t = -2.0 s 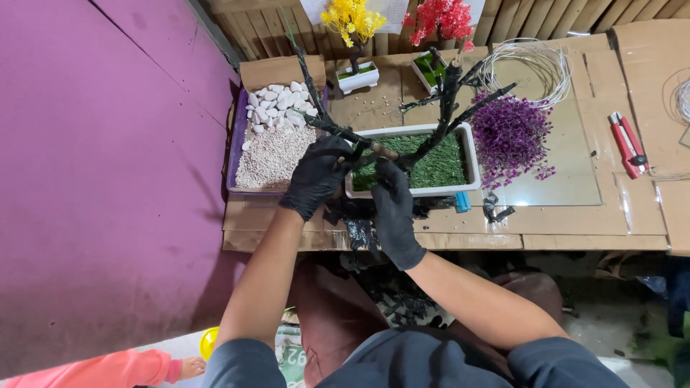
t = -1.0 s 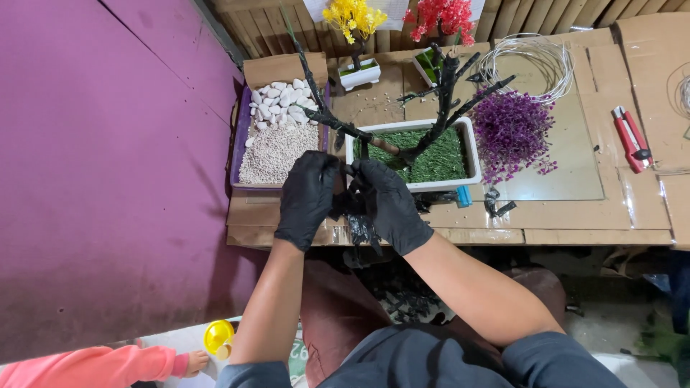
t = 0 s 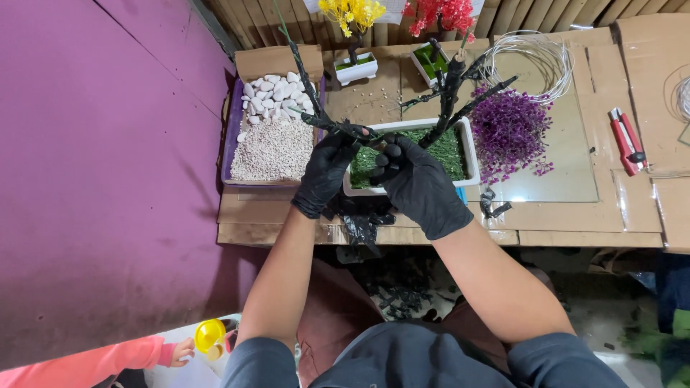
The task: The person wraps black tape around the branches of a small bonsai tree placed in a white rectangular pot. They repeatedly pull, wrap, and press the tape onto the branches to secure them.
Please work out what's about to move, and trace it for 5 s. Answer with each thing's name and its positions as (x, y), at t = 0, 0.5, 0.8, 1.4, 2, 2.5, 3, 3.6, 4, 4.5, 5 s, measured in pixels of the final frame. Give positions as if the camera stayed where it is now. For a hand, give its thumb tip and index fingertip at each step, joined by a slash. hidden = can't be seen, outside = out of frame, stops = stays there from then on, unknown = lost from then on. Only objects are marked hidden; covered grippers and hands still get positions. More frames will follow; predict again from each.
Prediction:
black tape strip: (377, 140) (374, 134) (375, 130) (370, 118) (367, 116) (366, 135) (361, 158) (357, 160) (362, 156) (372, 147) (377, 139)
left hand: (366, 142)/(369, 129) (372, 146)/(369, 130) (364, 144)/(364, 130) (369, 124)/(371, 117) (372, 128)/(361, 126) (367, 139)/(366, 137) (360, 156)/(357, 151) (344, 170)/(341, 170) (346, 149)/(349, 135) (371, 145)/(367, 127) (371, 144)/(367, 130)
right hand: (399, 139)/(390, 141) (396, 126)/(384, 124) (393, 121)/(377, 118) (390, 115)/(373, 114) (408, 116)/(389, 116) (404, 191)/(408, 164) (369, 182)/(373, 160) (360, 162)/(352, 163) (380, 154)/(369, 155) (392, 151)/(383, 150) (398, 139)/(387, 133)

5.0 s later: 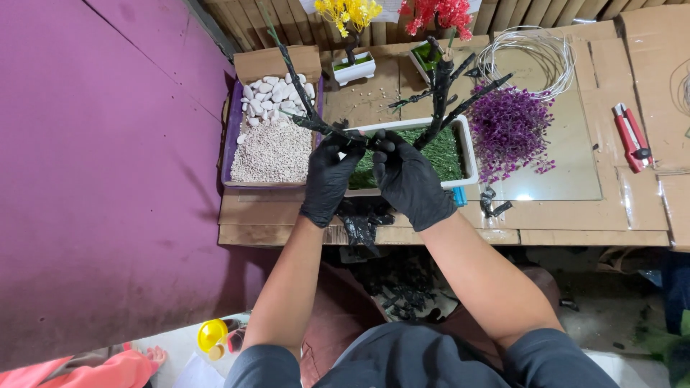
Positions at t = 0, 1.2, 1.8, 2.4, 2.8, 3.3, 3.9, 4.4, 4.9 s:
black tape strip: (373, 140) (358, 132) (358, 127) (360, 125) (348, 141) (348, 159) (353, 162) (365, 164) (379, 146)
left hand: (367, 145)/(362, 131) (356, 144)/(360, 133) (355, 140)/(355, 130) (358, 133)/(354, 126) (349, 153)/(349, 148) (345, 179)/(340, 177) (329, 156)/(328, 158) (379, 147)/(380, 129) (367, 154)/(357, 137)
right hand: (394, 139)/(383, 134) (359, 120)/(365, 112) (359, 113)/(367, 128) (361, 100)/(361, 109) (380, 112)/(386, 89) (343, 165)/(343, 156) (343, 173)/(345, 181) (366, 178)/(368, 181) (400, 149)/(393, 147)

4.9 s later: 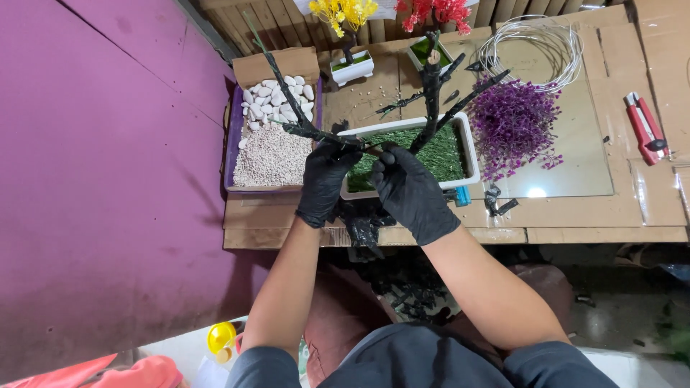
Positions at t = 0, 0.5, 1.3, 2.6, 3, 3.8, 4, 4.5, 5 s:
black tape strip: (373, 148) (370, 139) (365, 134) (359, 119) (345, 118) (362, 132) (362, 136) (362, 142) (350, 157)
left hand: (363, 155)/(352, 138) (367, 152)/(358, 138) (364, 147)/(354, 133) (367, 145)/(355, 131) (369, 146)/(359, 131) (372, 153)/(369, 136) (366, 153)/(364, 135) (367, 148)/(360, 133) (364, 158)/(363, 150)
right hand: (394, 150)/(388, 148) (393, 139)/(381, 132) (376, 130)/(370, 131) (355, 123)/(357, 122) (345, 125)/(350, 127) (370, 132)/(371, 134) (363, 132)/(365, 137) (369, 121)/(372, 119) (376, 191)/(378, 172)

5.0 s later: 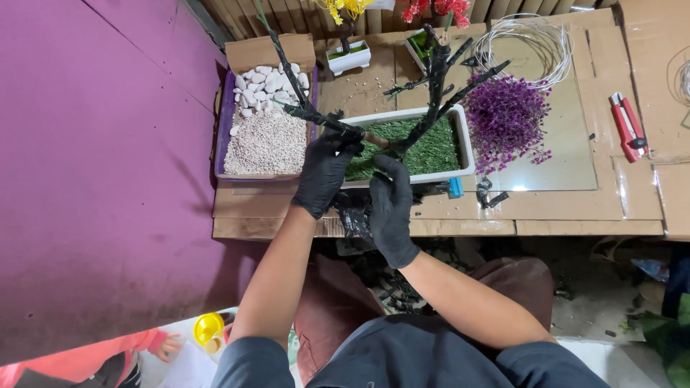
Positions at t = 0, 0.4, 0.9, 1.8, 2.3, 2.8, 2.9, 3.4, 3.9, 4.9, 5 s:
black tape strip: (350, 142) (352, 148) (353, 151) (367, 133) (367, 130) (364, 131) (363, 132) (364, 132) stops
blue lighter: (455, 186) (455, 186) (455, 186) (455, 186) (455, 186) (456, 184) (456, 181) (499, 164) (405, 154) (391, 138) (390, 137)
left hand: (365, 144)/(364, 136) (368, 152)/(363, 150) (346, 143)/(343, 128) (369, 131)/(355, 116) (366, 132)/(349, 116) (363, 130)/(350, 118) (363, 132)/(349, 119) (364, 133)/(349, 120) (367, 133)/(351, 124) (363, 133)/(339, 116) (364, 133)/(339, 117)
right hand: (378, 176)/(381, 157) (360, 155)/(354, 152) (364, 145)/(358, 146) (376, 124)/(375, 131) (475, 204)/(479, 191) (450, 184)/(463, 173) (447, 176)/(466, 171) (486, 170)/(502, 155) (388, 150)/(393, 154) (371, 141)/(384, 140) (370, 143)/(384, 141)

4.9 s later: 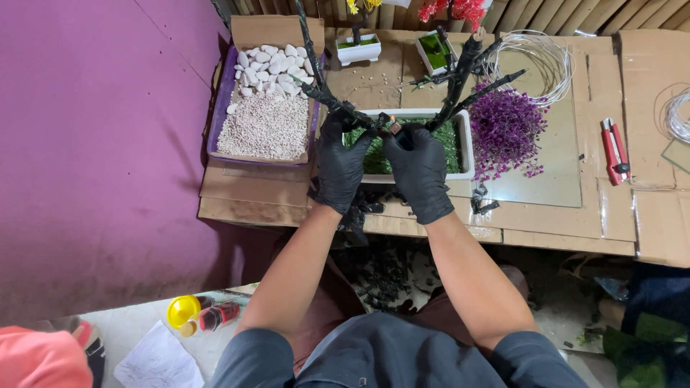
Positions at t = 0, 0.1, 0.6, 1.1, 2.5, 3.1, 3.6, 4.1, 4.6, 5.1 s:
blue lighter: (400, 135) (399, 134) (399, 132) (403, 149) (401, 134) (399, 134) (393, 145) (408, 141) (405, 147) (396, 142)
left hand: (374, 126)/(353, 106) (375, 127)/(352, 107) (375, 125)/(351, 105) (376, 125)/(351, 104) (380, 126)/(352, 106) (378, 127)/(348, 105) (379, 127)/(350, 107) (373, 129)/(351, 112) (378, 132)/(356, 114) (358, 161)/(346, 142)
right hand: (379, 135)/(391, 136) (378, 138)/(392, 137) (384, 135)/(396, 129) (380, 158)/(400, 137) (383, 139)/(404, 132) (385, 142)/(400, 128) (382, 160)/(392, 126) (388, 144)/(395, 138) (386, 147)/(397, 143) (380, 147)/(395, 136)

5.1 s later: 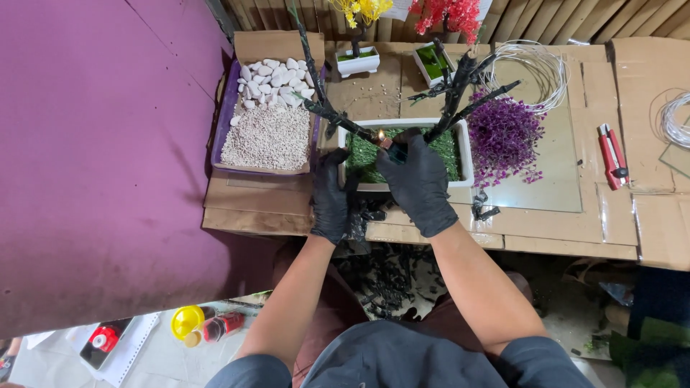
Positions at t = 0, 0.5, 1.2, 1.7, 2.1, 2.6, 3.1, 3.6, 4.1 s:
blue lighter: (395, 150) (404, 145) (401, 160) (451, 197) (501, 199) (517, 191) stops
left hand: (358, 169)/(346, 151) (358, 168)/(348, 152) (360, 166)/(347, 150) (392, 137)/(386, 133) (385, 141)/(376, 130) (348, 175)/(341, 164) (360, 226)/(341, 212) (344, 190)/(346, 174) (349, 151)/(339, 149)
right hand: (379, 155)/(394, 144) (380, 145)/(397, 128) (391, 170)/(404, 128) (437, 198)/(454, 172) (494, 205)/(505, 191) (510, 196)/(521, 184) (522, 192)/(530, 181) (466, 158)/(469, 160) (461, 151)/(466, 158)

